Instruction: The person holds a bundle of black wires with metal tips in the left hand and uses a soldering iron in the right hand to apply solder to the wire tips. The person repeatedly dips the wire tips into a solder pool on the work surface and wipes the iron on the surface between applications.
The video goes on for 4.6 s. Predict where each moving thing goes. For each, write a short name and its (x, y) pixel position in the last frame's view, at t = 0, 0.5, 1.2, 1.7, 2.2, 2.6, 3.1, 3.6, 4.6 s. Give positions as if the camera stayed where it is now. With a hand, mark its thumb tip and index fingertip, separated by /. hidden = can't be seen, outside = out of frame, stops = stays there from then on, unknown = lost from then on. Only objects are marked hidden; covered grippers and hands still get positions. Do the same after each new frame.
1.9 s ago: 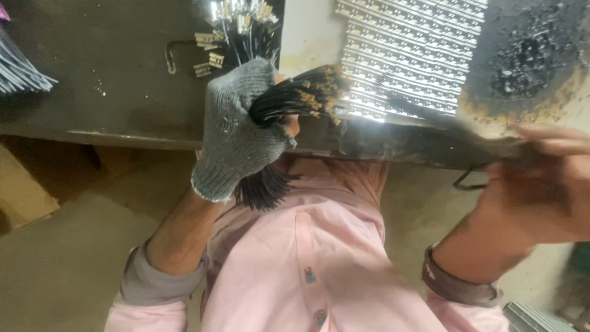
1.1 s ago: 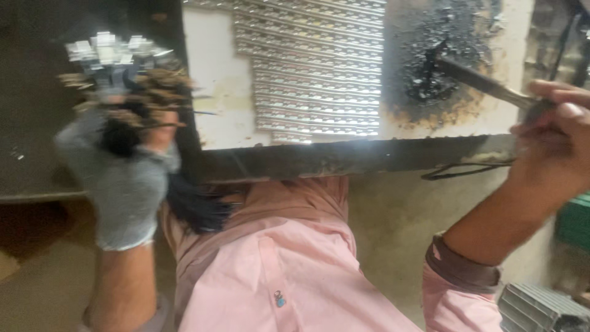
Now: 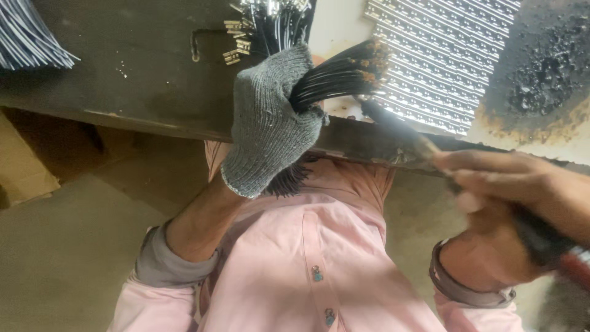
bundle of black wires with metal tips: (311, 88) (314, 89) (250, 68) (291, 75) (320, 71) (330, 70) (317, 66) (224, 31) (313, 50)
soldering iron: (452, 173) outside outside outside (497, 142) (461, 168) outside outside (510, 124)
left hand: (316, 87)/(315, 85) (319, 83)/(322, 83) (284, 63)/(250, 43) (326, 71)/(317, 71) (332, 59)/(332, 64) (334, 66)/(328, 68) (324, 60)/(328, 58) (264, 26)/(258, 26) (343, 47)/(334, 52)
right hand: (464, 184)/(457, 163) outside outside outside (557, 152)/(541, 156) (491, 186)/(489, 172) outside outside (567, 132)/(553, 132)

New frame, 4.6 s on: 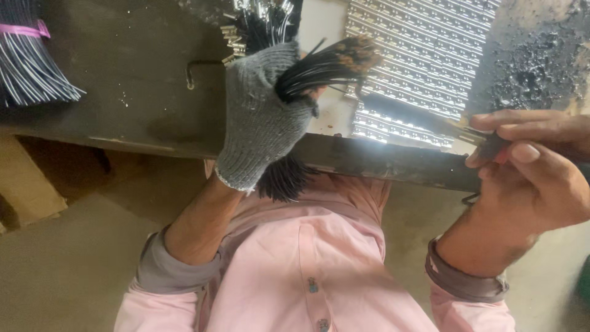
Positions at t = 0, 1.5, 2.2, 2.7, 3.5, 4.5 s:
bundle of black wires with metal tips: (295, 81) (168, 45) (292, 59) (317, 63) (272, 66) (314, 47)
soldering iron: (479, 140) outside (505, 138) (474, 124) outside (483, 106)
left hand: (322, 78)/(314, 82) (205, 44)/(210, 54) (322, 54)/(316, 62) (321, 66)/(315, 65) (280, 69)/(273, 79) (329, 44)/(319, 46)
right hand: (530, 147)/(517, 148) outside (575, 158)/(564, 153) (498, 132)/(509, 125) outside (525, 109)/(541, 107)

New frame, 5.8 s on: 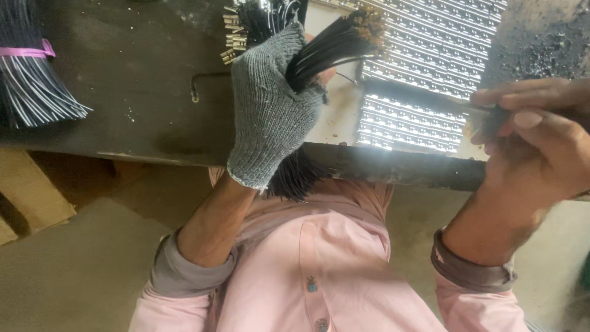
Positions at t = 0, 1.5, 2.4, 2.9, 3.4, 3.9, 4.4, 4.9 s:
bundle of black wires with metal tips: (306, 65) (327, 67) (231, 54) (297, 44) (309, 41) (313, 40) (314, 33) (178, 15)
soldering iron: (479, 113) (499, 104) outside (500, 123) (496, 107) (460, 149) outside outside
left hand: (333, 57)/(321, 58) (331, 76)/(322, 66) (266, 49)/(260, 50) (323, 44)/(312, 47) (332, 45)/(311, 48) (325, 50)/(311, 47) (321, 41)/(316, 39) (216, 10)/(218, 35)
right hand: (533, 115)/(522, 117) (530, 141)/(525, 139) outside (534, 130)/(544, 133) (551, 113)/(548, 117) (486, 132)/(469, 144) outside outside

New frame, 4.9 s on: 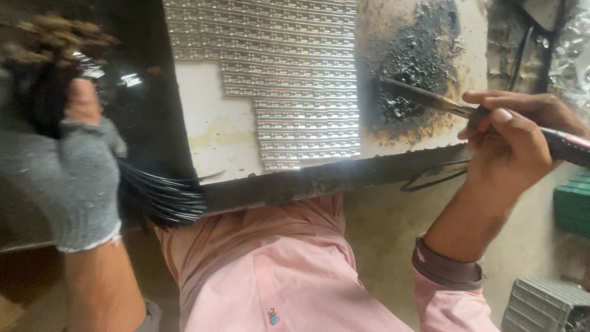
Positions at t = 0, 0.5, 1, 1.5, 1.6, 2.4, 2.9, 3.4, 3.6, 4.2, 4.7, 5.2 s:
bundle of black wires with metal tips: (51, 101) (145, 86) (161, 84) (162, 82) (161, 81) (98, 109) (181, 86) (196, 82) (195, 83) (60, 103) (94, 92) (145, 73)
soldering iron: (475, 114) (409, 107) (340, 92) (388, 76) (451, 74) (476, 108) (373, 103) (344, 115) (379, 88) (471, 112) (464, 115) (403, 90)
left hand: (89, 88)/(104, 107) (180, 81)/(180, 83) (185, 81)/(183, 86) (185, 83)/(182, 82) (183, 80)/(182, 78) (142, 104)/(131, 100) (212, 81)/(197, 87) (209, 83)/(198, 88) (210, 81)/(198, 86) (101, 94)/(115, 97) (138, 75)/(139, 83) (179, 66)/(175, 70)
right hand: (511, 115)/(501, 119) (454, 118)/(442, 117) (375, 90)/(363, 92) (435, 81)/(421, 83) (490, 92)/(475, 93) (515, 118)/(499, 117) (417, 108)/(409, 112) (365, 114)/(365, 114) (425, 101)/(410, 99) (509, 118)/(495, 116) (504, 122)/(485, 120) (448, 101)/(433, 98)

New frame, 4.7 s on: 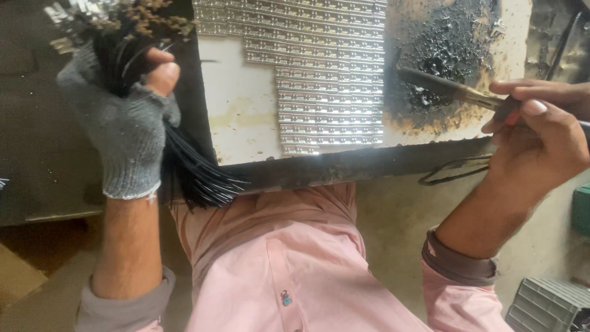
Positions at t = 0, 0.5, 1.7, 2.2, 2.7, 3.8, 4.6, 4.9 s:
bundle of black wires with metal tips: (120, 63) (170, 46) (180, 43) (101, 72) (135, 84) (228, 48) (185, 54) (26, 81)
soldering iron: (498, 105) (433, 76) (474, 45) (530, 112) (525, 101) (379, 66) (548, 105) (534, 106)
left hand: (164, 47)/(163, 55) (205, 39)/(200, 44) (201, 41)/(203, 35) (136, 63)/(146, 65) (169, 65)/(170, 65) (236, 58)/(223, 55) (210, 43)/(204, 57) (86, 60)/(103, 76)
right hand: (542, 114)/(521, 111) (484, 89)/(466, 85) (522, 71)/(500, 72) (576, 126)/(561, 118) (569, 113)/(555, 109) (408, 55)/(399, 65) outside/(581, 118) (581, 116)/(562, 113)

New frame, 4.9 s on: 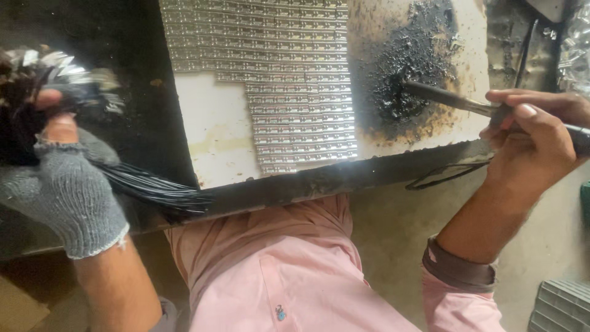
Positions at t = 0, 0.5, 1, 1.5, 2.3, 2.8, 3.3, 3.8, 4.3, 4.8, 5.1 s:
bundle of black wires with metal tips: (23, 129) (139, 95) (160, 70) (156, 78) (162, 75) (149, 80) (53, 124) (162, 85) (179, 74) (200, 72) (199, 74)
soldering iron: (493, 112) (467, 109) (347, 79) (339, 70) (311, 63) (506, 85) (489, 111) (419, 94) (347, 70) (351, 68) (321, 87)
left hand: (75, 106)/(93, 118) (169, 91)/(167, 90) (183, 62)/(183, 82) (178, 68)/(174, 82) (181, 75)/(172, 82) (166, 68)/(170, 72) (85, 112)/(85, 115) (189, 74)/(183, 74) (199, 69)/(188, 84) (211, 82)/(196, 81) (210, 82)/(197, 83)
right hand: (535, 119)/(519, 116) (518, 113)/(496, 109) (382, 70)/(376, 86) (370, 60)/(362, 69) (343, 53)/(338, 63) (562, 113)/(542, 107) (528, 119)/(512, 117) (486, 106)/(462, 102) (384, 61)/(377, 73) (383, 62)/(374, 71) (333, 72)/(329, 69)

